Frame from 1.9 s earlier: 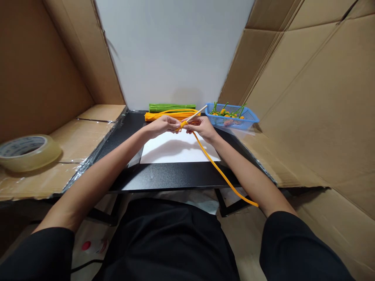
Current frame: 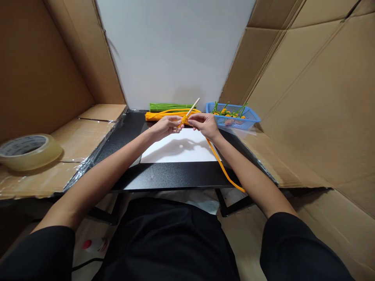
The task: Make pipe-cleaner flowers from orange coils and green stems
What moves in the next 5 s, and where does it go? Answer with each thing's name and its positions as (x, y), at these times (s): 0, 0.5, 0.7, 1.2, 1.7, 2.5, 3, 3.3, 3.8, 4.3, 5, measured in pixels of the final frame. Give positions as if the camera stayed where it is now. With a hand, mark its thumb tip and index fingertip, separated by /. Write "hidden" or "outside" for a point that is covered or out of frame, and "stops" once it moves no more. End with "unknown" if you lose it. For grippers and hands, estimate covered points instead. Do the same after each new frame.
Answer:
orange pipe cleaner: (212, 148) (210, 146) (210, 147) (209, 150) (207, 151) (207, 146) (206, 145) (204, 144) (204, 143) (205, 145) (203, 147)
left hand: (182, 122)/(185, 122) (181, 124)/(185, 122) (182, 125)/(184, 126) (186, 130)/(185, 122) (179, 124)/(181, 125) (187, 128)/(186, 121) (182, 124)/(184, 121) (184, 123)/(185, 122) (188, 122)/(187, 121) (188, 123)/(188, 122) (183, 123)/(182, 123)

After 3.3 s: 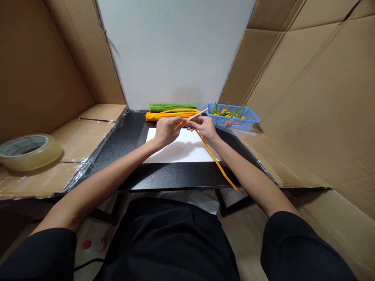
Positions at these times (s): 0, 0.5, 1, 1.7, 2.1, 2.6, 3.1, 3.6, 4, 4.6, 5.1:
orange pipe cleaner: (205, 144) (205, 143) (206, 145) (203, 147) (203, 148) (204, 142) (203, 137) stops
left hand: (184, 123)/(186, 122) (188, 122)/(188, 121) (189, 123)/(188, 122) (184, 123)/(183, 124) (183, 125)/(181, 128) (187, 124)/(183, 117) (186, 122)/(184, 124) (181, 123)/(183, 124) (184, 126)/(184, 132) (181, 122)/(182, 122) (186, 122)/(185, 131)

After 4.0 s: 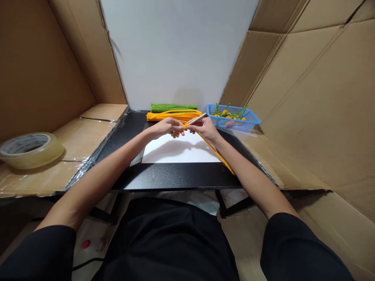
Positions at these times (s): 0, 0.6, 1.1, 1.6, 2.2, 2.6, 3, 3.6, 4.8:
orange pipe cleaner: (202, 137) (201, 138) (200, 136) (199, 135) (199, 134) (198, 132) (198, 131) (197, 129) (191, 122)
left hand: (185, 127)/(184, 132) (182, 123)/(183, 122) (186, 123)/(185, 131) (184, 121)/(181, 123) (186, 123)/(184, 131) (183, 123)/(183, 124) (185, 125)/(182, 131) (183, 122)/(184, 123) (187, 121)/(186, 124)

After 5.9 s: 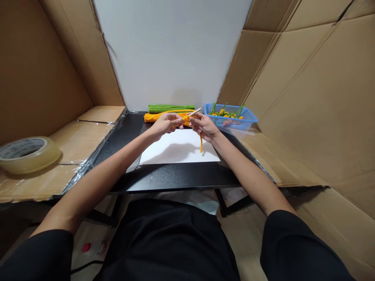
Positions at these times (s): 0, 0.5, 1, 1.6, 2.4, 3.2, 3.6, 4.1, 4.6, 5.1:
left hand: (185, 120)/(181, 124) (183, 122)/(180, 123) (183, 121)/(184, 121) (185, 129)/(182, 118) (182, 121)/(182, 129) (179, 121)/(188, 114) (179, 119)/(186, 116) (179, 120)/(186, 114) (179, 119)/(184, 116) (182, 118)/(183, 115)

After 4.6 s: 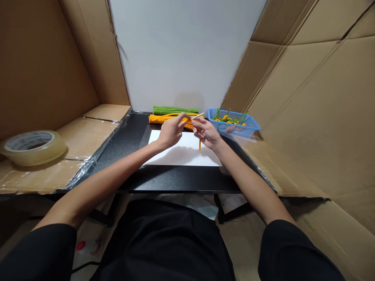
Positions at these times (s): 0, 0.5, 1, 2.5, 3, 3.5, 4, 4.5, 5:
left hand: (185, 122)/(190, 120) (188, 122)/(190, 118) (189, 124)/(192, 122) (190, 125)/(186, 126) (192, 125)/(189, 129) (187, 126)/(185, 126) (192, 129)/(189, 127) (187, 125)/(191, 123) (191, 124)/(189, 122)

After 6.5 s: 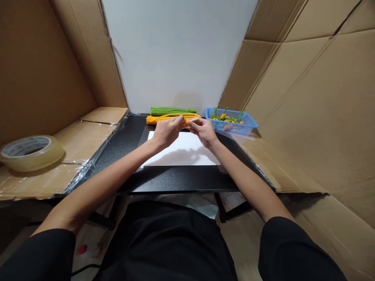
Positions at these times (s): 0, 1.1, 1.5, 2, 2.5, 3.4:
orange pipe cleaner: (187, 123) (185, 125) (186, 129) (183, 134) stops
thin wooden stick: (186, 122) (184, 124) (183, 129) (181, 133) stops
left hand: (184, 124)/(182, 124) (181, 123)/(182, 124) (185, 130)/(180, 133) (182, 135)/(178, 139) (180, 131)/(183, 134) (180, 137)/(178, 139)
right hand: (187, 122)/(187, 123) (184, 124)/(186, 124) (182, 132)/(188, 132) (180, 137)/(186, 140) (181, 139)/(189, 142) (179, 137)/(186, 139)

